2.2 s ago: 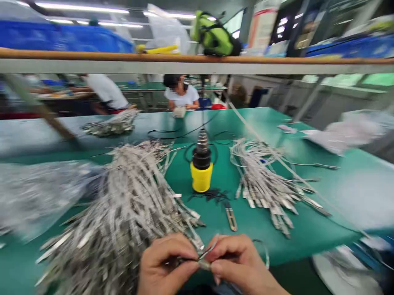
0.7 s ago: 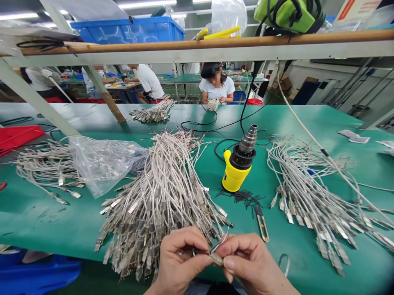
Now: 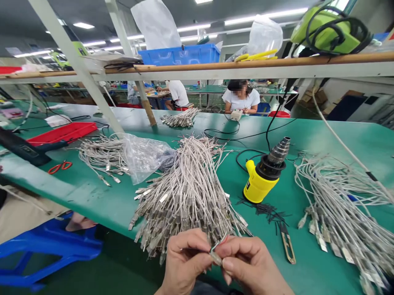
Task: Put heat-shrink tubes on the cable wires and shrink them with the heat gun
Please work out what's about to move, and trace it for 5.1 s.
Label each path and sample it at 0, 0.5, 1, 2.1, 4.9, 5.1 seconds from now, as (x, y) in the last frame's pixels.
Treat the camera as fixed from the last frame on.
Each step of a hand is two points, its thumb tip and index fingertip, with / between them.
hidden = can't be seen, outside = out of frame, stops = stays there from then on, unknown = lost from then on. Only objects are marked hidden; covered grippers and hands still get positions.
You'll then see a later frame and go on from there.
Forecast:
silver braided USB cable: (217, 258) (193, 254) (209, 247) (222, 237) hidden hidden
left hand: (213, 259)/(212, 256) (193, 262)/(199, 246) (207, 248)/(208, 234) (219, 231)/(221, 228) (363, 281)/outside outside
right hand: (223, 264)/(217, 258) (200, 260)/(205, 253) (214, 247)/(214, 243) (227, 238)/(225, 236) unknown

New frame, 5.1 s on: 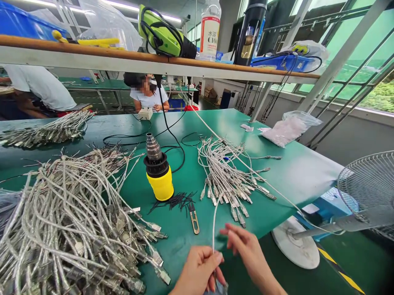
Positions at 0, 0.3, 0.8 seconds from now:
silver braided USB cable: (214, 246) (209, 247) (211, 260)
left hand: (222, 250)/(223, 266) (226, 288)/outside outside
right hand: (226, 232)/(223, 227) (205, 201)/(207, 204) (196, 219)/(196, 215)

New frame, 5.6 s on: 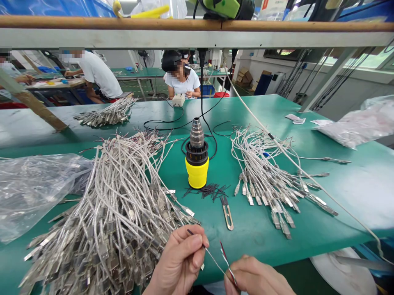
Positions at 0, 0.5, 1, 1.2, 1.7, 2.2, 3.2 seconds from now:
silver braided USB cable: (233, 277) (225, 280) (229, 266) (221, 257) (214, 255) (207, 253) (212, 253)
black heat-shrink tube: (193, 234) (195, 234) (190, 235) (193, 239) (191, 245) (189, 239) (186, 241)
left hand: (202, 235)/(202, 232) (206, 235)/(206, 234) (203, 234)/(201, 236) (207, 239)/(206, 242) (214, 247)/(214, 248) (212, 243)/(207, 253) (199, 239)/(200, 246)

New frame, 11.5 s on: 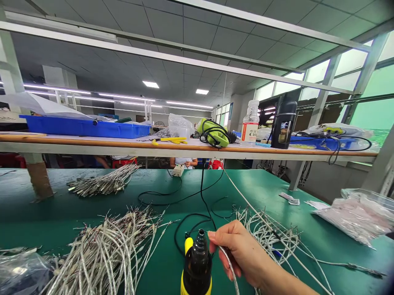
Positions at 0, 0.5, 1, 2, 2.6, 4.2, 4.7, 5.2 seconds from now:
silver braided USB cable: (231, 269) (250, 277) outside hidden hidden hidden hidden hidden
right hand: (206, 230)/(212, 254) (224, 235)/(229, 259) unknown

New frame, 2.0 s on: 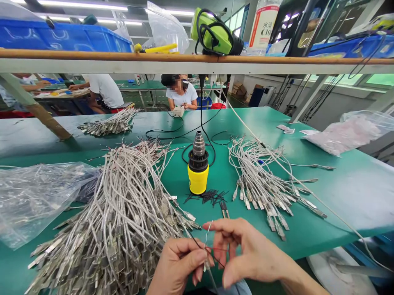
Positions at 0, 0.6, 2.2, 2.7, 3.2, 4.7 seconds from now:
silver braided USB cable: (209, 269) (213, 262) hidden hidden hidden hidden
silver braided USB cable: hidden hidden hidden hidden (260, 170) (245, 247)
left hand: (210, 249)/(210, 264) (219, 251)/(217, 265) unknown
right hand: (212, 272)/(202, 232) (213, 237)/(205, 218) (213, 198)/(210, 188) (254, 163)/(256, 160) (254, 164)/(255, 161) (245, 204)/(237, 205)

